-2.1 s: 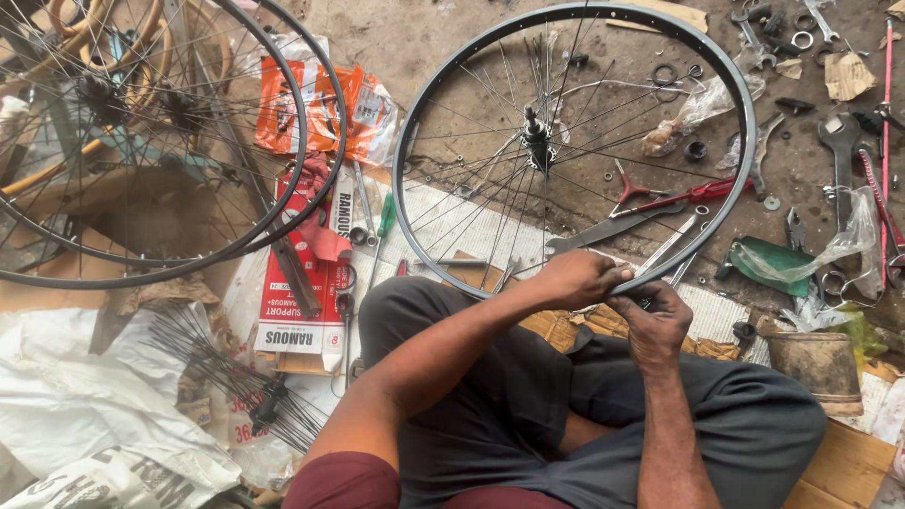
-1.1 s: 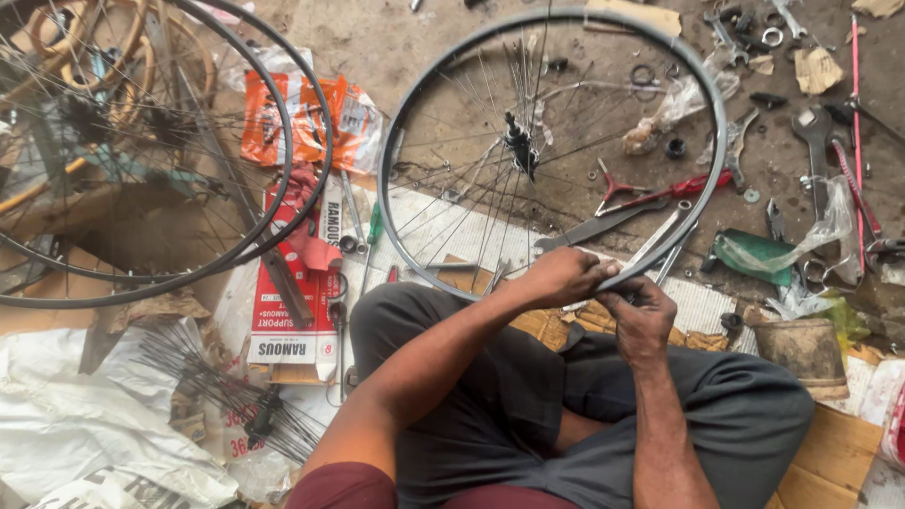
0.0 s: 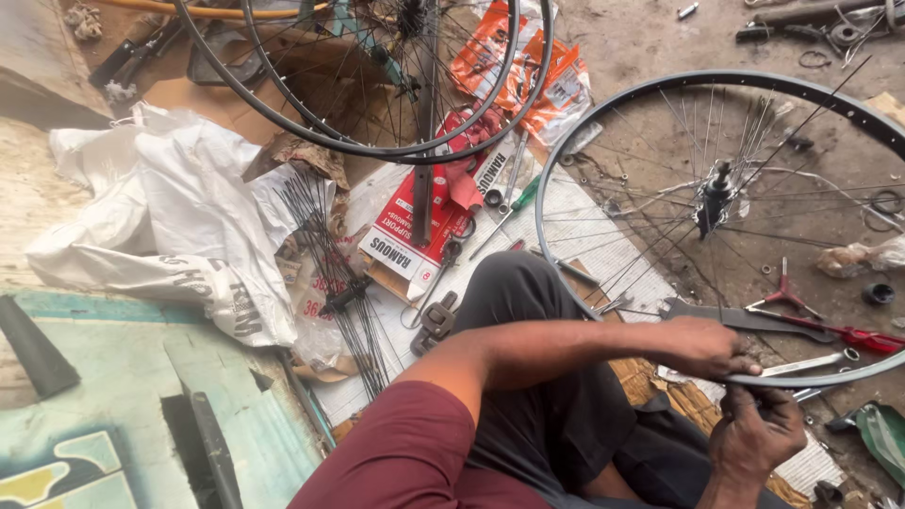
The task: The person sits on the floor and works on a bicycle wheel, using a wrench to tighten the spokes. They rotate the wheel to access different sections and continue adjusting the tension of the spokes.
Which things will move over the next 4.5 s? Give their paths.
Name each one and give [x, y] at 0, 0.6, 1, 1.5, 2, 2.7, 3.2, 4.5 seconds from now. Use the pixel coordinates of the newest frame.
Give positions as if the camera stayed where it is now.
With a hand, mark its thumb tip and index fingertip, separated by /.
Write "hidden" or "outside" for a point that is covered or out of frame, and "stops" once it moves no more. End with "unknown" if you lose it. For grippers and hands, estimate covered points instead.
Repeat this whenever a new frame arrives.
partly laced bicycle wheel: [735, 219] [756, 216] [743, 211] [757, 215] [740, 206] [739, 199] [727, 204] [723, 196]
left hand: [752, 369]/[730, 361] [759, 365]/[739, 360] [717, 364]/[687, 356] [667, 318]/[660, 310] [707, 230]/[695, 217] [714, 234]/[694, 235] [692, 232]/[681, 235] [728, 238]/[697, 206]
right hand: [740, 380]/[749, 383] [754, 383]/[765, 380] [729, 387]/[733, 385] [716, 361]/[719, 359] [754, 311]/[770, 308] [731, 260]/[726, 262] [758, 204]/[754, 215] [733, 302]/[726, 299]

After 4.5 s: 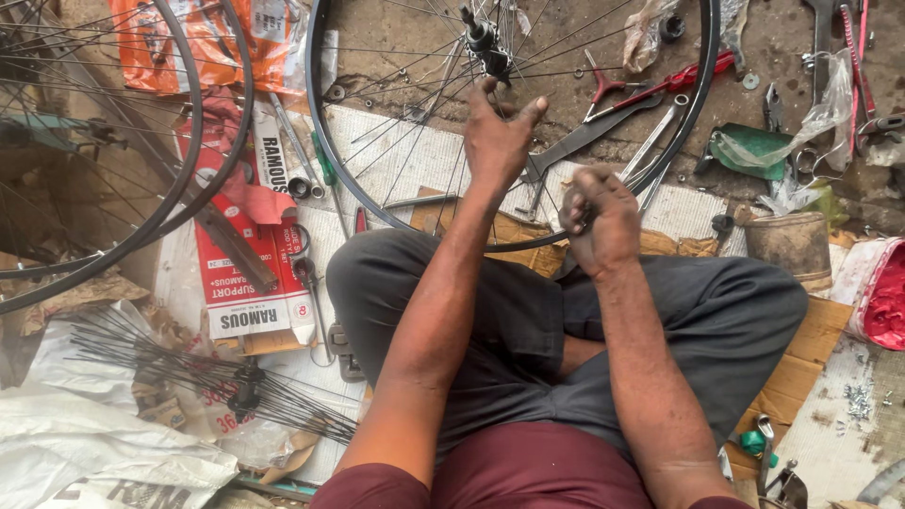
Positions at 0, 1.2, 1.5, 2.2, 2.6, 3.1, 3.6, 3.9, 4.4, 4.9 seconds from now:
partly laced bicycle wheel: [509, 59] [517, 141] [526, 135] [511, 142] [513, 140] [515, 138] [528, 118] [543, 84] [546, 59] [550, 56]
handful of silver spoke nipples: [583, 213] [674, 245] [667, 244] [652, 241] [658, 233] [666, 223] hidden hidden hidden hidden
left hand: [542, 103]/[494, 83] [604, 200]/[592, 192] [622, 186]/[608, 183] [623, 180]/[612, 184] [622, 179]/[613, 183] [625, 178]/[613, 183] [615, 179]/[605, 171] [624, 183]/[613, 177] [635, 189]/[613, 197] [637, 189]/[622, 197]
right hand: [585, 177]/[577, 178] [690, 219]/[682, 215] [658, 226]/[658, 217] [621, 228]/[634, 226] [623, 222]/[635, 224] [629, 216]/[649, 213] [631, 210]/[647, 207] stops

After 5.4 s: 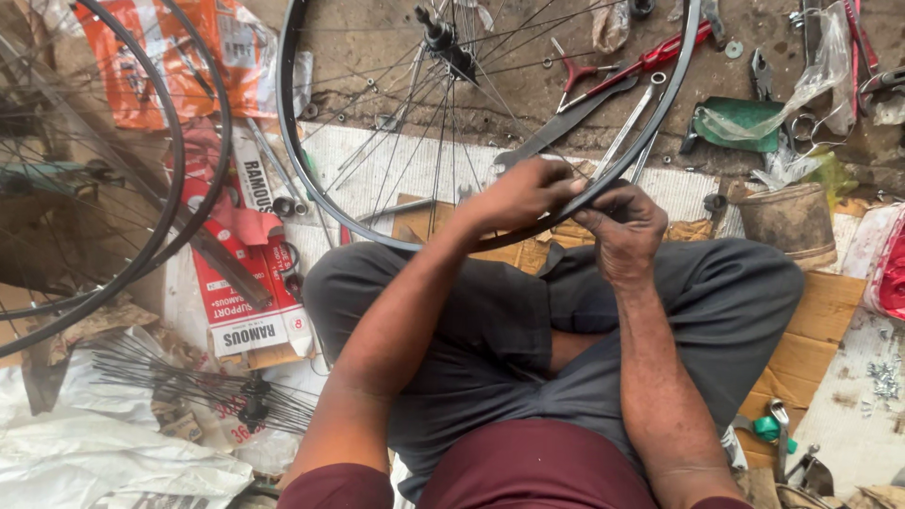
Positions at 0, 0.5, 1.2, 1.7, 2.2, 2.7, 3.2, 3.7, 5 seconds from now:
partly laced bicycle wheel: [481, 59] [482, 59] [488, 46] [490, 45] [488, 40] [492, 79] [460, 96] [475, 80] [453, 110]
left hand: [582, 184]/[576, 193] [587, 184]/[577, 189] [593, 177]/[581, 184] [598, 177]/[586, 188] [599, 170]/[582, 185] [528, 200]/[515, 189] [527, 168]/[518, 170] [551, 182]/[538, 180] [540, 163]/[531, 167]
right hand: [582, 212]/[594, 202] [583, 208]/[594, 199] [589, 203]/[598, 193] [594, 205]/[603, 193] [593, 198]/[603, 186] [619, 166]/[623, 157] [646, 163]/[642, 159] [654, 164]/[655, 161] [586, 161]/[574, 164]

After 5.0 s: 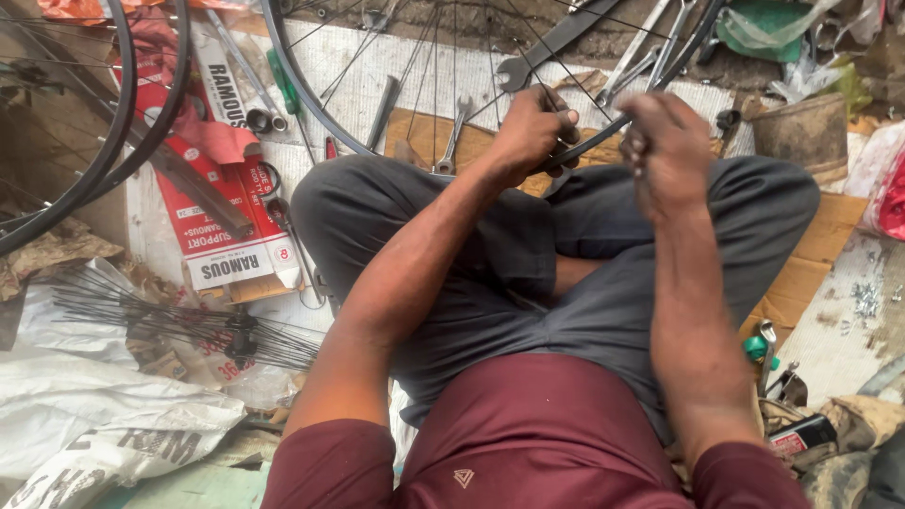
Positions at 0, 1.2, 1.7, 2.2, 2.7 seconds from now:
partly laced bicycle wheel: [481, 42] outside outside outside outside
left hand: [576, 109]/[564, 113] [559, 145]/[548, 143] [553, 151]/[544, 141] [554, 152]/[549, 143] [553, 163]/[549, 156]
right hand: [636, 107]/[621, 111] outside outside [597, 121]/[571, 105] [539, 116]/[539, 119]

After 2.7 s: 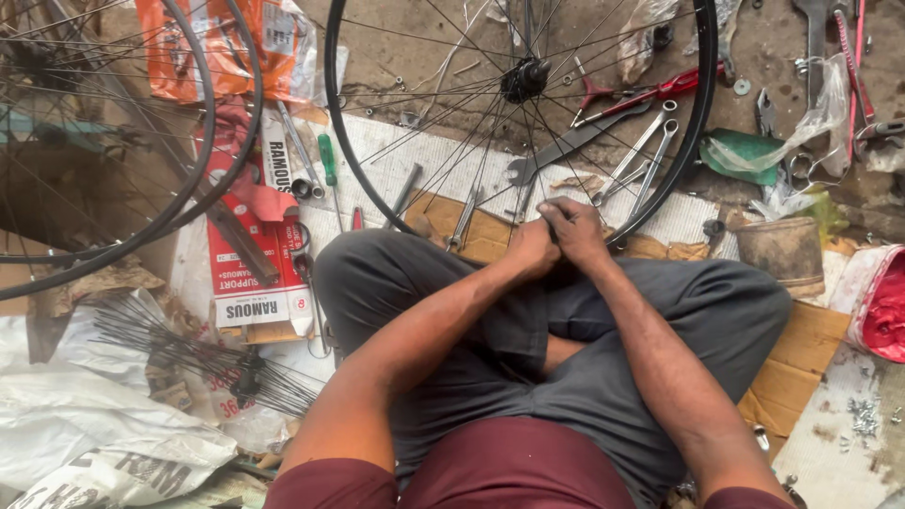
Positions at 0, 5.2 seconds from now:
partly laced bicycle wheel: [523, 79] [505, 89]
left hand: [553, 247]/[550, 240] [336, 39]/[336, 35]
right hand: [543, 208]/[542, 210] [524, 220]/[537, 232]

